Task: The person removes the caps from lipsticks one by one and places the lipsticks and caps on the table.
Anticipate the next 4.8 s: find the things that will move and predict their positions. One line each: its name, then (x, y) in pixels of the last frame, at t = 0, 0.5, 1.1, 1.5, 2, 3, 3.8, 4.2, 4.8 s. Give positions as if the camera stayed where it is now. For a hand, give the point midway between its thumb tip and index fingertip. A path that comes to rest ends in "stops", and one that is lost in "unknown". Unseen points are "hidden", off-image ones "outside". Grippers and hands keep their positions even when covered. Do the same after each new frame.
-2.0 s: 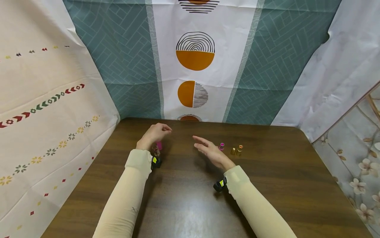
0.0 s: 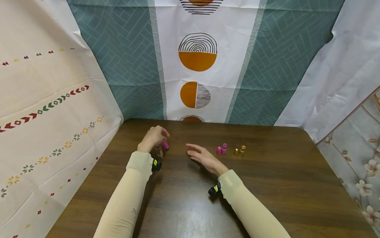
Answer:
pink lipstick: (166, 146) (170, 146) (174, 145) (177, 146) (179, 149) (186, 148) (198, 146) (201, 147) (203, 149)
pink lipstick cap: (164, 142) (167, 142) (171, 140) (174, 140) (178, 142) (187, 138) (198, 137) (200, 137) (200, 134)
left hand: (165, 138) (168, 137) (174, 136) (176, 136) (181, 138) (190, 136) (201, 134) (203, 135) (202, 130)
right hand: (185, 149) (184, 148) (179, 146) (177, 145) (177, 148) (183, 147) (195, 146) (197, 146) (201, 151)

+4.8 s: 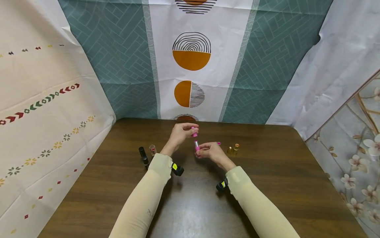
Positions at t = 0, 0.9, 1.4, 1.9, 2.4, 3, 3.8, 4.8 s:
pink lipstick: (197, 148) (206, 142) (213, 136) (221, 134) (229, 135) (237, 139) (240, 148) (239, 156)
pink lipstick cap: (194, 132) (198, 133) (202, 133) (207, 134) (212, 137) (219, 143) (228, 156) (230, 156)
left hand: (197, 129) (200, 128) (204, 128) (209, 130) (215, 135) (222, 141) (231, 154) (232, 154)
right hand: (195, 150) (204, 144) (211, 138) (219, 137) (226, 139) (235, 142) (238, 153) (237, 160)

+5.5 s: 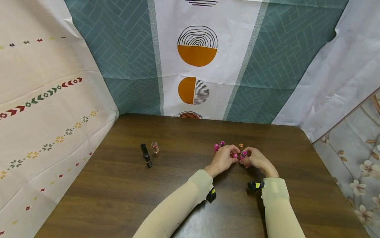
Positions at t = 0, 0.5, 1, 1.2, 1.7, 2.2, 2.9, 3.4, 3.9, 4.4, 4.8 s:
rose gold lipstick: (156, 151) (156, 151) (156, 151) (156, 151) (156, 151) (156, 151) hidden hidden hidden hidden (167, 153)
clear lipstick cap: (154, 145) (154, 145) (154, 145) (154, 145) (154, 145) (154, 145) hidden hidden hidden hidden (164, 148)
left hand: (238, 157) (237, 152) (226, 147) (224, 145) (215, 135) (196, 138) (169, 140) (162, 143) (156, 146) (158, 146) (165, 144)
right hand: (239, 160) (242, 150) (244, 135) (239, 135) (228, 130) (215, 136) (203, 142) (196, 145) (193, 148) (188, 149) (182, 150)

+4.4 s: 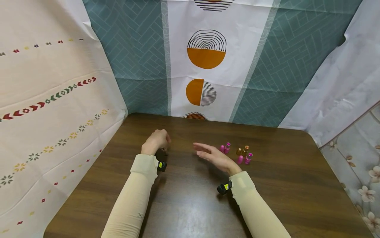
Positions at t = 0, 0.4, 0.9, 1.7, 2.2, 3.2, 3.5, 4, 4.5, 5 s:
rose gold lipstick: hidden (174, 152) (184, 151) (194, 149) (196, 147) (205, 145) (214, 141) (230, 139) (230, 142) (229, 145)
clear lipstick cap: hidden (171, 147) (181, 147) (193, 140) (197, 139) (198, 131) (201, 131) (211, 137) (218, 143) (221, 148)
left hand: (165, 144) (172, 144) (183, 144) (195, 136) (198, 132) (199, 124) (203, 125) (213, 131) (220, 138) (221, 142)
right hand: (194, 149) (189, 149) (183, 151) (190, 148) (193, 145) (202, 147) (211, 143) (226, 141) (228, 145) (227, 149)

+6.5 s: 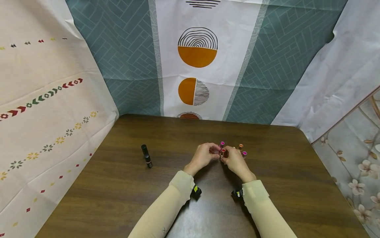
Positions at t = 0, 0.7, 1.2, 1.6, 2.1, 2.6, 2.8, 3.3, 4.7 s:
left hand: (219, 154) (217, 150) (211, 145) (199, 140) (187, 137) (174, 133) (169, 132) (155, 129) (146, 145)
right hand: (220, 156) (224, 152) (225, 145) (226, 142) (220, 139) (213, 134) (210, 134) (196, 138) (178, 149)

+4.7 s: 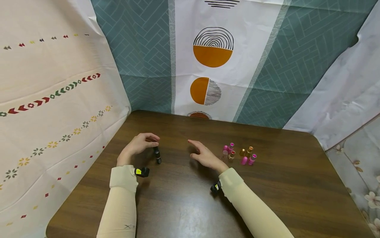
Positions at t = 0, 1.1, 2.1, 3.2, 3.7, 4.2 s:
black lipstick: (156, 149) (169, 144) (174, 140) (193, 139) (198, 139) (201, 137)
left hand: (157, 141) (169, 134) (177, 131) (195, 129) (199, 127) (201, 125)
right hand: (187, 147) (178, 149) (171, 148) (189, 146) (194, 144) (197, 143)

